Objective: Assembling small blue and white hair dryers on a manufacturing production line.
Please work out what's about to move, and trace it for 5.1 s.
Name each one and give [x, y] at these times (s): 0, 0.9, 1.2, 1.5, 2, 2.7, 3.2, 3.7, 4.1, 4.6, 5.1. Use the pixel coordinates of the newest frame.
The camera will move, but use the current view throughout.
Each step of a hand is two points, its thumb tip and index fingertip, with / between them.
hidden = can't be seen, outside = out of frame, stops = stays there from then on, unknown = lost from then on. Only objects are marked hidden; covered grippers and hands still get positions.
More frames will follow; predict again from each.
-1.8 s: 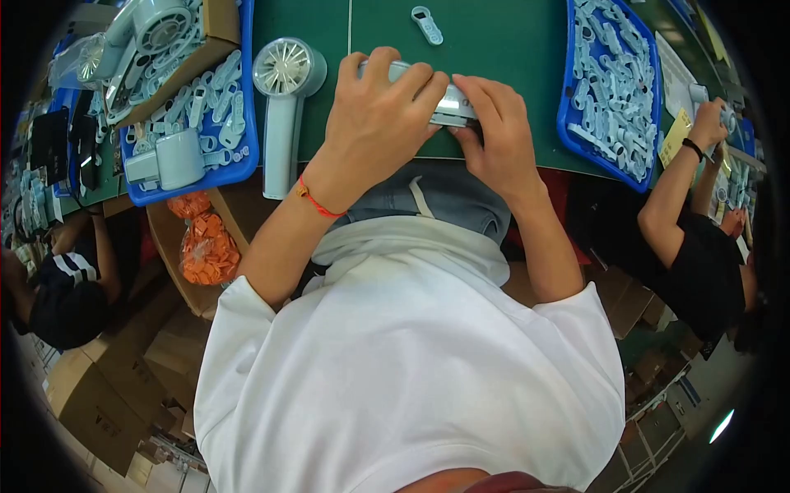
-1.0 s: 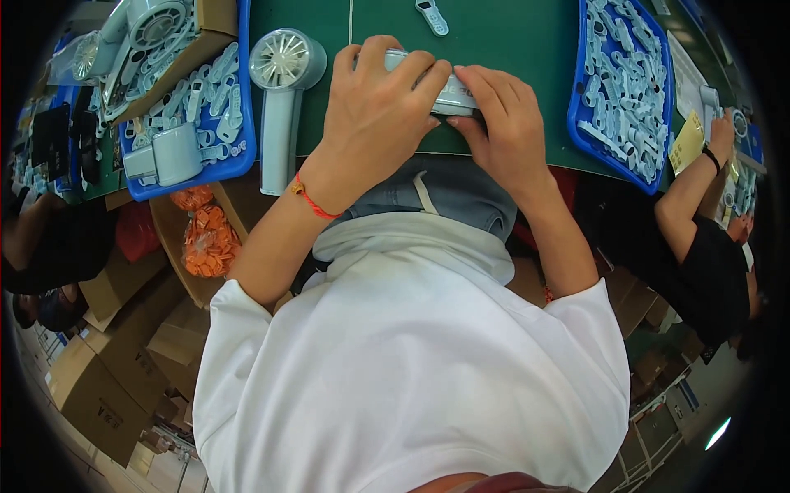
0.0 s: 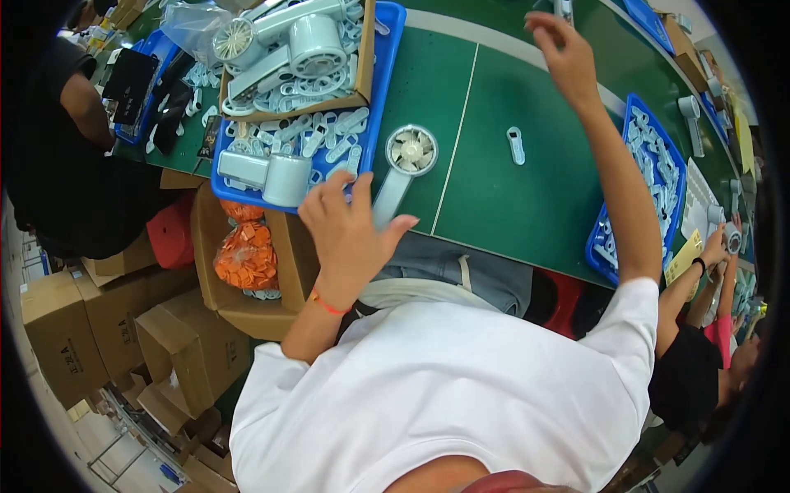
light blue dryer-shaped handheld fan: [400, 176] [492, 192] [490, 194] [490, 204] [515, 197] [510, 193] [502, 175] [544, 214] [570, 238] [495, 230] [472, 215]
left hand: [391, 209]/[368, 188] [476, 207]/[489, 176] [484, 229]/[481, 196] [465, 216]/[475, 198] [493, 251]/[491, 171] [493, 240]/[490, 174] [489, 228]/[473, 162] [502, 232]/[510, 186] [472, 206]/[477, 198] [432, 194]/[431, 182] [472, 241]/[491, 207]
right hand: [537, 30]/[530, 22] [487, 246]/[507, 179] [482, 238]/[508, 185] [483, 242]/[512, 192] [489, 229]/[499, 189] [507, 227]/[502, 197] [480, 217]/[502, 212] [516, 217]/[526, 167] [529, 216]/[544, 205] [493, 233]/[503, 200] [493, 243]/[504, 205]

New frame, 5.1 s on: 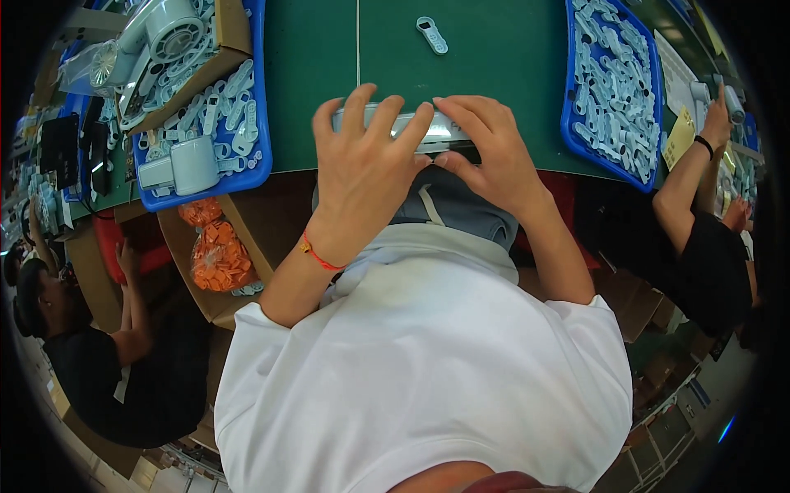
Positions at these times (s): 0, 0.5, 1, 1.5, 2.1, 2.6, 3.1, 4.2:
light blue dryer-shaped handheld fan: [401, 127] [395, 129] [396, 123] [429, 92] [422, 88] [449, 85] [438, 83] [470, 58]
left hand: [418, 159]/[422, 111] [418, 152]/[419, 115] [425, 140]/[415, 111] [430, 145]/[383, 96] [424, 139]/[407, 89] [427, 151]/[413, 73] [430, 151]/[403, 78] [401, 122]/[424, 111]
right hand: [445, 156]/[440, 105] [439, 150]/[435, 106] [439, 143]/[441, 106] [439, 147]/[462, 89] [435, 140]/[451, 83] [441, 132]/[433, 101] [447, 126]/[437, 106] [500, 106]/[465, 70]

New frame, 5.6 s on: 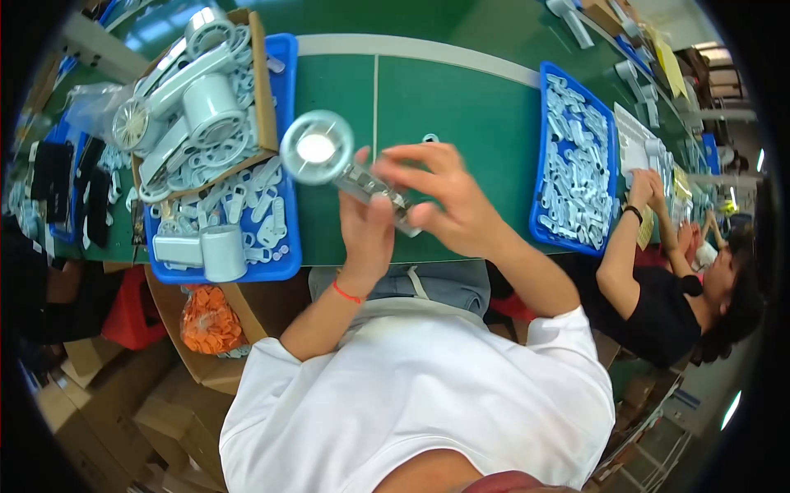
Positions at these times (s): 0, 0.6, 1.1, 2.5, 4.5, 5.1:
light blue dryer-shaped handheld fan: [346, 170] [397, 206] [434, 202] [444, 208] [480, 323] [479, 265]
small light blue oblong button cover: [431, 139] [444, 196] [445, 212] [447, 212] hidden hidden
left hand: [378, 192]/[359, 153] [398, 220]/[380, 192] [450, 241]/[407, 175] [453, 237]/[417, 179] [418, 220]/[418, 212] [415, 210]/[417, 208]
right hand: [414, 190]/[405, 149] [446, 204]/[439, 187] [451, 214]/[448, 191] [448, 220]/[454, 207] [446, 272]/[447, 270] [437, 244]/[438, 227]

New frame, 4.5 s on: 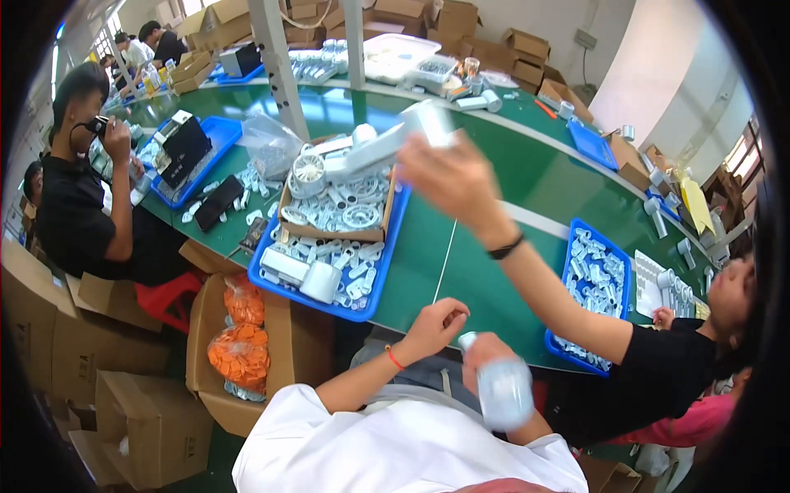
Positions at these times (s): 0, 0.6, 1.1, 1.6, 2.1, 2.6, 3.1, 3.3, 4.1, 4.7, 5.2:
light blue dryer-shaped handheld fan: [496, 382] [503, 349] [486, 320] [483, 322] [484, 314] [506, 306] [518, 165] [499, 155] stops
light blue dryer-shaped handheld fan: [306, 276] [306, 276] [306, 276] [306, 276] [306, 276] [306, 276] [306, 276] [306, 276] [458, 285] [478, 300] [523, 305]
left hand: [464, 316]/[465, 311] [463, 309]/[465, 308] [459, 340]/[474, 324] [470, 337]/[490, 316] [470, 330]/[484, 316] [445, 298]/[440, 279] [449, 331]/[454, 322] [410, 331]/[417, 324] [437, 286]/[472, 296] [477, 343]/[465, 293] [466, 315]/[467, 287]
right hand: [475, 361]/[476, 359] [472, 345]/[476, 329] [477, 346]/[487, 308] [482, 348]/[497, 320] [486, 349]/[493, 320] [505, 333]/[490, 317] [507, 180]/[508, 179] [466, 222]/[466, 210] [496, 311]/[467, 289] [493, 319]/[475, 299] [499, 318]/[510, 278]

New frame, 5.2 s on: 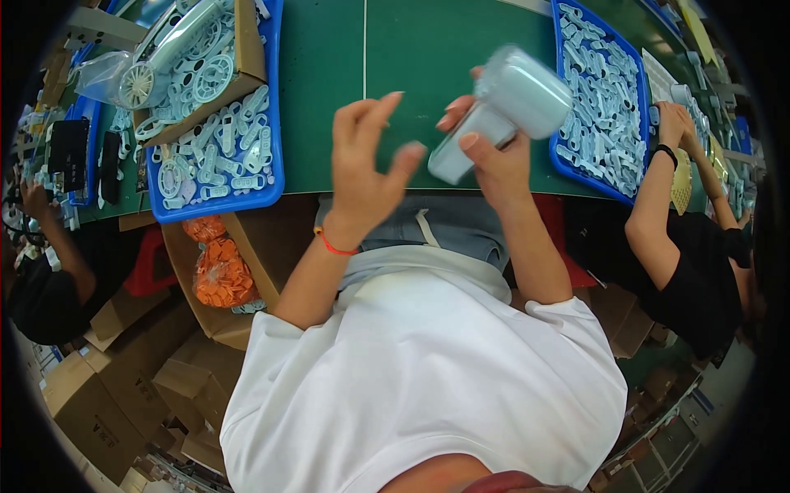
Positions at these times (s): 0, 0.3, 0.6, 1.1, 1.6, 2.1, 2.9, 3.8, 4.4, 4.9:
light blue dryer-shaped handheld fan: [500, 113] [515, 147] [627, 164] [495, 133] [448, 179] [462, 173] [467, 101] outside stops
light blue dryer-shaped handheld fan: [162, 59] [162, 59] [162, 59] [162, 59] [162, 59] [162, 59] [162, 59] [179, 54] [538, 129] [463, 154]
left hand: [416, 142]/[400, 101] [403, 142]/[404, 130] [399, 140]/[402, 131] [397, 146]/[402, 142] [473, 202]/[468, 155] [447, 164]/[451, 138] [383, 137]/[379, 123] [185, 74]/[165, 58] [475, 14]/[471, 14] [376, 54]/[378, 52]
right hand: [464, 141]/[470, 73] [471, 142]/[483, 106] [655, 159]/[646, 131] [461, 159]/[472, 140] [469, 193]/[469, 146] [471, 179]/[467, 137] [460, 158]/[457, 124] [414, 123]/[398, 117] [515, 172]/[504, 138] [451, 201]/[451, 147]

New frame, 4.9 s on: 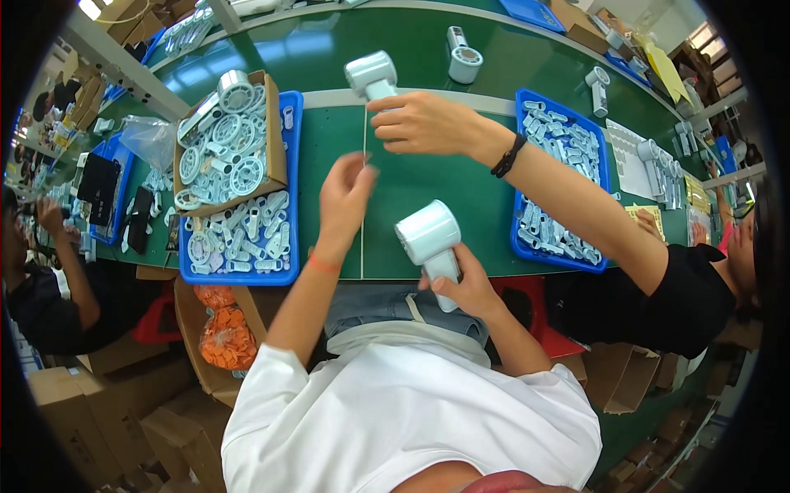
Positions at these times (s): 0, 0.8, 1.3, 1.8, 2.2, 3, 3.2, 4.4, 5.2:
light blue dryer-shaped handheld fan: [434, 249] [387, 228] [473, 239] [483, 243] [398, 245] [406, 245] [405, 245] [423, 231] [441, 160]
light blue dryer-shaped handheld fan: [375, 81] [375, 81] [375, 81] [375, 81] [375, 81] [375, 81] [375, 81] [375, 81] [396, 214]
left hand: [368, 168]/[370, 164] [414, 264]/[395, 226] [399, 249]/[398, 242] [401, 243]/[401, 241] [419, 301]/[419, 297] [416, 260]/[416, 235] [418, 258]/[416, 231] [408, 242]/[390, 218] [390, 249]/[412, 207]
right hand: [427, 286]/[429, 242] [401, 269]/[409, 212] [438, 238]/[446, 216] [442, 249]/[449, 243] [434, 265]/[423, 222] [435, 263]/[430, 230] [436, 261]/[432, 231] [445, 263]/[453, 226] [432, 233]/[420, 212]

